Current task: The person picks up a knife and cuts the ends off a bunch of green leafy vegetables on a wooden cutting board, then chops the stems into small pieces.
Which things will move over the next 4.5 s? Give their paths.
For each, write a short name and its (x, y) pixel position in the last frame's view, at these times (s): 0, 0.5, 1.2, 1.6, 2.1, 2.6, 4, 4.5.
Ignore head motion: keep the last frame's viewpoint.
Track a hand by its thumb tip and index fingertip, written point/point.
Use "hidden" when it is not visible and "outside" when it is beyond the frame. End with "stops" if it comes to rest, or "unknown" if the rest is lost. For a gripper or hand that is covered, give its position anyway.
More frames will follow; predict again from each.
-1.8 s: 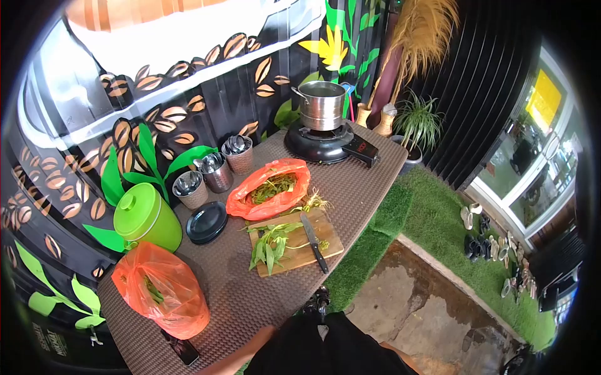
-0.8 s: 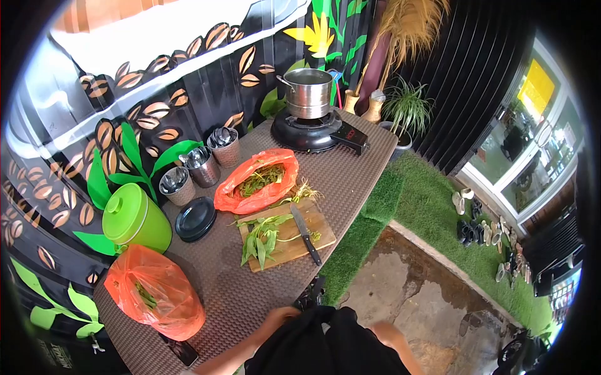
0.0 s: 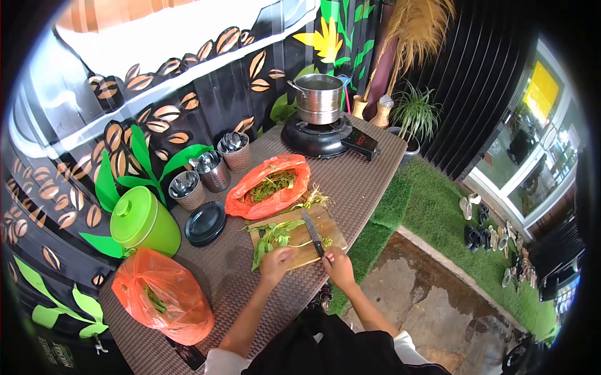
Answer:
thin green vegetable stem: (300, 245) (311, 241) (313, 245) (314, 244) (313, 245) (313, 244) hidden hidden
left hand: (293, 256)/(294, 251) (310, 240)/(310, 236) (315, 244)/(315, 240) stops
right hand: (323, 259)/(327, 255) (319, 248)/(328, 237) (322, 252)/(331, 246) (324, 250)/(332, 247) (324, 261)/(329, 254) (324, 256)/(329, 252) (317, 256)/(324, 252) (316, 255)/(324, 250)

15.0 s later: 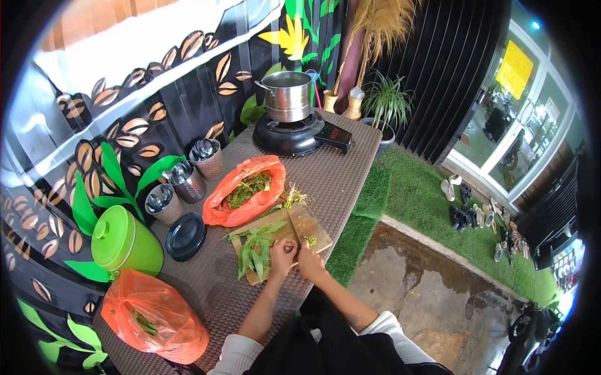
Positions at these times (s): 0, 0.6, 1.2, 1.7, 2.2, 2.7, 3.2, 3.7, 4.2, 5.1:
black-handled kitchen knife: (296, 235) (299, 232) (295, 240) (298, 237) (298, 238) (298, 238) (285, 248) (295, 247) (300, 245) (308, 238)
bunch of leafy greens: (254, 247) (254, 247) (261, 245) (258, 244) (239, 238) (238, 239) (249, 237) stops
left hand: (296, 244)/(294, 240) (293, 237)/(294, 235) (263, 227)/(262, 222) (258, 215)/(259, 210) (266, 229)/(270, 225) (270, 235)/(270, 229) (256, 217)/(256, 210) (262, 244)/(262, 237) (274, 229)/(272, 227) (300, 246)/(300, 238)
right hand: (301, 253)/(306, 247) (304, 249)/(310, 244) (301, 256)/(309, 252) (303, 255)/(311, 250) (303, 256)/(311, 251) (302, 255)/(310, 252) (292, 263)/(298, 257) (301, 262)/(308, 257) (310, 259)/(317, 255) (313, 255)/(321, 249)

